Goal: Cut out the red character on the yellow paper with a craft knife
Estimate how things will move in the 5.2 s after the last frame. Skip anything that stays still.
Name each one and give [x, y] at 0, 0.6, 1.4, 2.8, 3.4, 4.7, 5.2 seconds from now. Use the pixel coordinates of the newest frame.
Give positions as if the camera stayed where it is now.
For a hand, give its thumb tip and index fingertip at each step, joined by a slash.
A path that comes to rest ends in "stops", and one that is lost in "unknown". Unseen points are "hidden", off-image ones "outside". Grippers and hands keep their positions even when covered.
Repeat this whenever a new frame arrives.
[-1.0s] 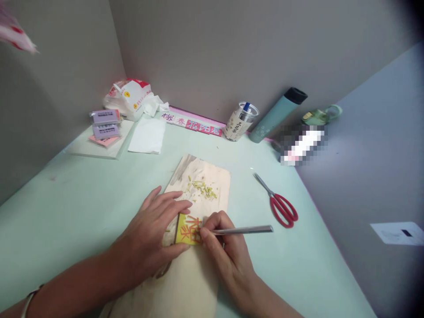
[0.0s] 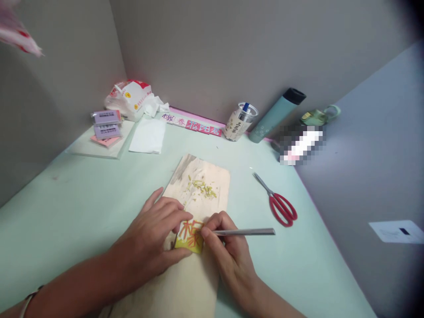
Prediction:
silver craft knife: [238, 232] [239, 237] [240, 237] [243, 253] [242, 250] [236, 285] [240, 276]
left hand: [184, 242]/[192, 223] [184, 243]/[192, 224] [181, 242]/[196, 219] [188, 242]/[187, 226] [184, 246]/[185, 238] [184, 243]/[192, 224] [186, 244]/[191, 224]
right hand: [206, 226]/[209, 240] [205, 228]/[208, 242] [205, 229]/[210, 244] [203, 236]/[208, 250] [203, 237]/[214, 251] [200, 249]/[203, 262] [204, 247]/[211, 259]

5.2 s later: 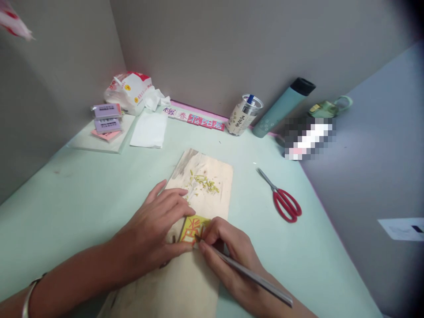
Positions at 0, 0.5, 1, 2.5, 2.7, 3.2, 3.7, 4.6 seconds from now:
silver craft knife: [244, 271] [244, 263] [199, 251] [251, 220] [248, 218] [256, 253] [250, 258] [237, 270]
left hand: [188, 238]/[193, 219] [189, 239]/[192, 219] [188, 236]/[194, 218] [182, 211]/[188, 210] [189, 229]/[194, 209] [189, 235]/[194, 212] [189, 235]/[192, 216] [188, 233]/[192, 216]
right hand: [206, 242]/[214, 254] [204, 240]/[217, 252] [203, 260]/[200, 277] [218, 218]/[218, 222] [217, 217]/[218, 226] [212, 235]/[213, 242] [209, 236]/[208, 247] [209, 239]/[203, 250]

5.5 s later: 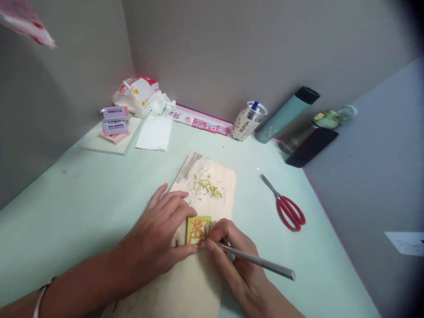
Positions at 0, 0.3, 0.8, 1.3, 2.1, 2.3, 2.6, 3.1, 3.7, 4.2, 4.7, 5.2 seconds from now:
silver craft knife: [249, 257] [248, 253] [248, 251] [249, 270] [249, 271] [249, 271] [249, 270] [250, 269] [250, 273] [210, 293] [231, 285] [249, 245]
left hand: [192, 237]/[195, 221] [192, 237]/[195, 222] [192, 260]/[201, 215] [193, 246]/[195, 224] [188, 247]/[191, 224] [189, 247]/[191, 223] [188, 246]/[192, 223] [187, 246]/[191, 225] [188, 246]/[189, 224] [187, 242]/[189, 225] [188, 242]/[188, 224] [189, 247]/[190, 223]
right hand: [211, 241]/[214, 255] [211, 239]/[214, 254] [211, 239]/[213, 252] [207, 249]/[210, 259] [210, 246]/[210, 263] [210, 246]/[211, 263] [209, 249]/[211, 260] [209, 246]/[210, 258] [208, 247]/[209, 261] [198, 260]/[196, 278] [206, 253]/[207, 269] [211, 236]/[218, 250]

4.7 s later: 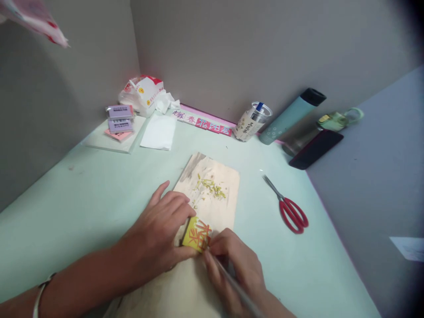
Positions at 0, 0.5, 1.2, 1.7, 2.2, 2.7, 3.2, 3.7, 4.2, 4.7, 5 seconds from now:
silver craft knife: [235, 285] [254, 245] [255, 246] [232, 263] [211, 278] [212, 284] [245, 286] [252, 244] [253, 235] [253, 239] [253, 242]
right hand: [211, 252]/[211, 268] [215, 236]/[222, 251] [216, 237]/[227, 253] unknown

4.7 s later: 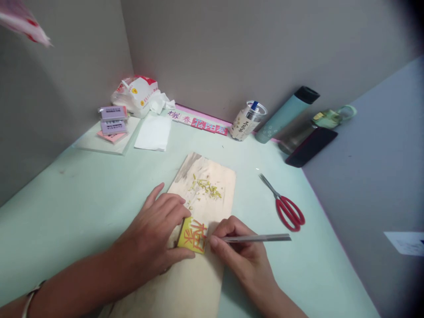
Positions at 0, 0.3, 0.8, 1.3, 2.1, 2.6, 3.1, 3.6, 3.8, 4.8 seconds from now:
silver craft knife: [248, 238] [248, 242] [246, 254] [247, 257] [250, 255] [252, 266] [249, 277] [254, 268] [253, 268] [245, 229]
left hand: [187, 247]/[189, 224] [187, 247]/[188, 224] [189, 245]/[188, 224] [195, 266]/[181, 231] [185, 248]/[191, 229] [185, 248]/[189, 231] [186, 248]/[190, 231] [186, 250]/[190, 231] [185, 250]/[190, 232] [182, 249]/[189, 232]
right hand: [210, 234]/[221, 248] [208, 238]/[219, 252] [204, 240]/[211, 257] [205, 242]/[207, 256] [213, 238]/[213, 251] [211, 243]/[210, 256] [210, 247]/[208, 261] [214, 243]/[214, 256] [213, 242]/[213, 255] [215, 233]/[215, 239]

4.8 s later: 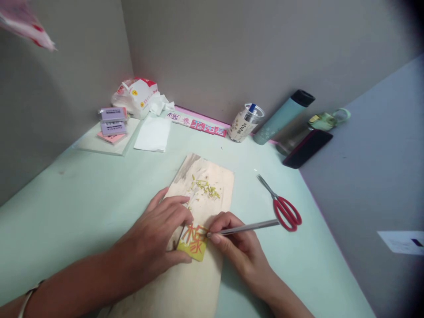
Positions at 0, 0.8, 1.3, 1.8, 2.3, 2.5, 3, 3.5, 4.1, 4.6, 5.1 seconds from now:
silver craft knife: [242, 228] [243, 231] [243, 232] [241, 229] [241, 231] [240, 226] [242, 226] [242, 229] [231, 297] [213, 310] [251, 233]
right hand: [214, 233]/[214, 239] [215, 239]/[215, 244] [215, 239]/[215, 243] [217, 243]/[217, 246] [215, 243]/[216, 245] [219, 238]/[221, 239] [215, 235]/[221, 243] [215, 235]/[219, 245] [209, 258]/[204, 271] [199, 261]/[193, 271] [219, 234]/[220, 241]

